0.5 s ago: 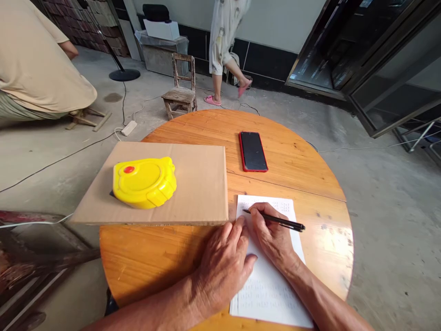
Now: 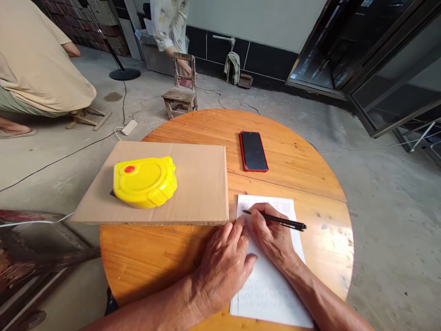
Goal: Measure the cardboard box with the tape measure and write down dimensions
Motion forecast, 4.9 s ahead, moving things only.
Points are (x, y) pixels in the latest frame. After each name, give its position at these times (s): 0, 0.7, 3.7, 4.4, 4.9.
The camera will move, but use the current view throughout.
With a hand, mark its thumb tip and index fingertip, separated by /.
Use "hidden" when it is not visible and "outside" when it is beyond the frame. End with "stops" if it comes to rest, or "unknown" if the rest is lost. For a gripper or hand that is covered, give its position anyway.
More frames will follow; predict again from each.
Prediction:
black pen: (275, 220) (282, 216) (297, 224) (282, 224) (277, 223)
right hand: (254, 210)/(250, 215) (260, 206)/(257, 214) (266, 215)/(264, 220) (259, 212)/(256, 216) (255, 213)/(251, 215)

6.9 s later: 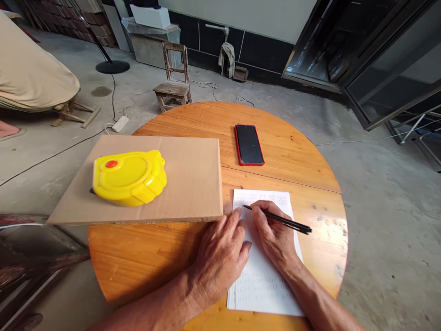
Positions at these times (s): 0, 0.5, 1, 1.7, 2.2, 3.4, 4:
black pen: (278, 218) (275, 217) (276, 217) (278, 217) (277, 217) (295, 226) (270, 231)
left hand: (243, 239)/(245, 226) (243, 239)/(244, 228) (244, 239)/(245, 229) (244, 239)/(246, 225) (244, 239)/(246, 227) (244, 242)/(247, 225) (208, 300)/(220, 277)
right hand: (255, 207)/(251, 211) (254, 207)/(250, 211) (252, 207)/(249, 210) (255, 206)/(251, 210) (255, 207)/(251, 210) (276, 215)/(270, 208) (303, 247)/(282, 230)

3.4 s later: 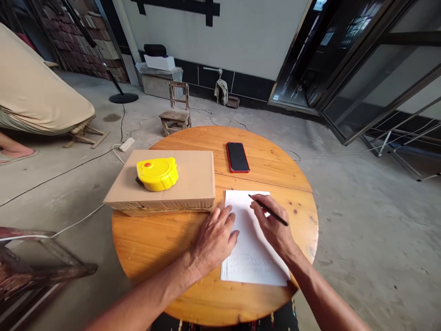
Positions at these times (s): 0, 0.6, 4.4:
black pen: (268, 210) (254, 218) (254, 218)
yellow tape measure: (157, 173) (157, 173) outside
left hand: (234, 230)/(236, 217) (206, 264)/(214, 247) outside
right hand: (255, 203)/(252, 199) (279, 230)/(263, 218) outside/(236, 312)

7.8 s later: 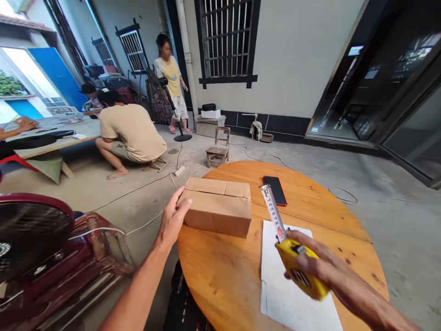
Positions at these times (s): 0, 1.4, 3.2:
yellow tape measure: (303, 268) (253, 214) hidden
cardboard box: (217, 207) (221, 232) (222, 224)
left hand: (190, 197)/(185, 186) (185, 224)/(184, 208) (197, 236)/(192, 216)
right hand: (293, 252)/(282, 236) (237, 213)/(237, 218) unknown

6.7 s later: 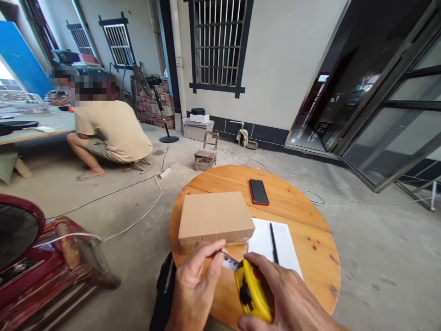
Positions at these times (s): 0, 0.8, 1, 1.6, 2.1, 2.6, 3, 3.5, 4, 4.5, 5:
black pen: (274, 244) (274, 244) (274, 244) (275, 244) (327, 242) (316, 248) (289, 237) (288, 238) (286, 238) stops
yellow tape measure: (253, 291) (217, 199) stops
cardboard box: (216, 221) (216, 221) (211, 214) (206, 205) stops
right hand: (248, 322)/(241, 269) (239, 217)/(243, 200) (241, 230)/(241, 215) (288, 252)/(274, 249) (319, 242)/(316, 242) (302, 236)/(298, 238) (279, 231)/(277, 232) (273, 230)/(271, 233) (271, 231)/(268, 234) stops

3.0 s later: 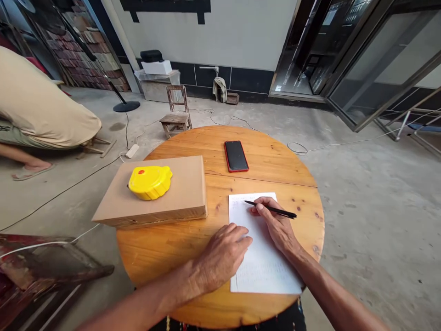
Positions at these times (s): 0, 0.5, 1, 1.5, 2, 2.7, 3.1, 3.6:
left hand: (242, 247)/(248, 250) (245, 232)/(249, 223) stops
right hand: (258, 204)/(257, 205) (251, 204)/(248, 207) stops

